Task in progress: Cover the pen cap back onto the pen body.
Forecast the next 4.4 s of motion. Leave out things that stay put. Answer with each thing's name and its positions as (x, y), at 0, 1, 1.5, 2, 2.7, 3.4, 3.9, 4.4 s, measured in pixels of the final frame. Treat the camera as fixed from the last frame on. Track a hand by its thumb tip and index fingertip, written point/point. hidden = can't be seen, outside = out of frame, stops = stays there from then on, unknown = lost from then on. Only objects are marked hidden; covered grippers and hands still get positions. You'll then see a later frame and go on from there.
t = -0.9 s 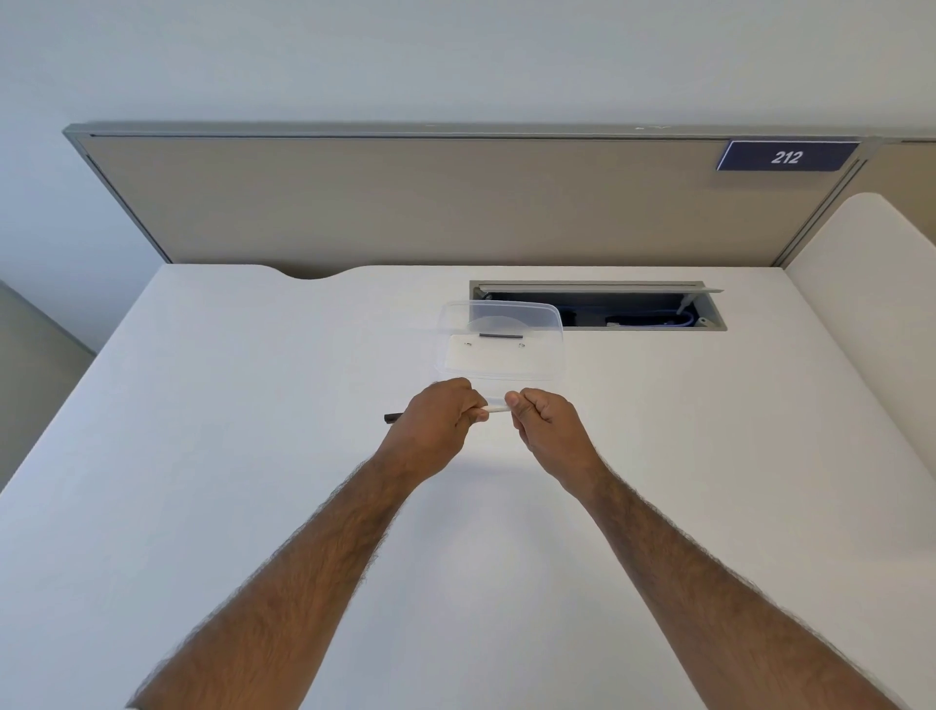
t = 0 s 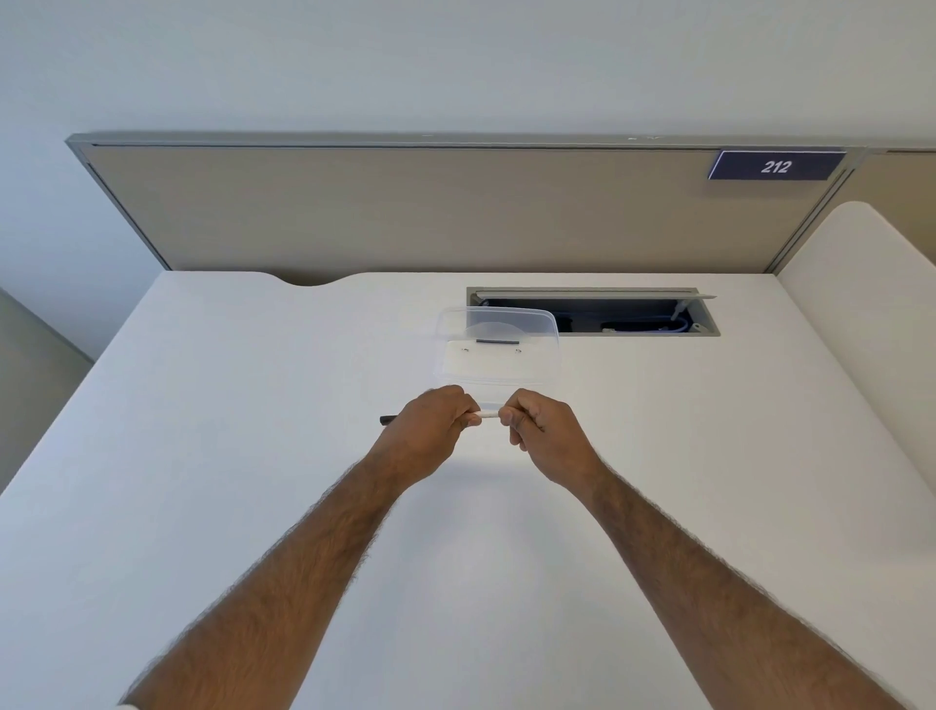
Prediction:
white pen with black cap: (458, 417) (457, 422) (476, 423) (477, 452) (494, 454) stops
left hand: (474, 411)/(470, 422) (474, 423)/(473, 430) (450, 403)/(448, 402) (465, 430)/(467, 442) (485, 445)/(487, 448) (482, 457)/(489, 458) stops
right hand: (507, 412)/(508, 429) (504, 426)/(505, 451) (516, 440)/(509, 464) (503, 483)/(506, 504) (495, 451)/(494, 451) (500, 465)/(492, 459) (499, 464)/(493, 460) (494, 458)/(493, 456)

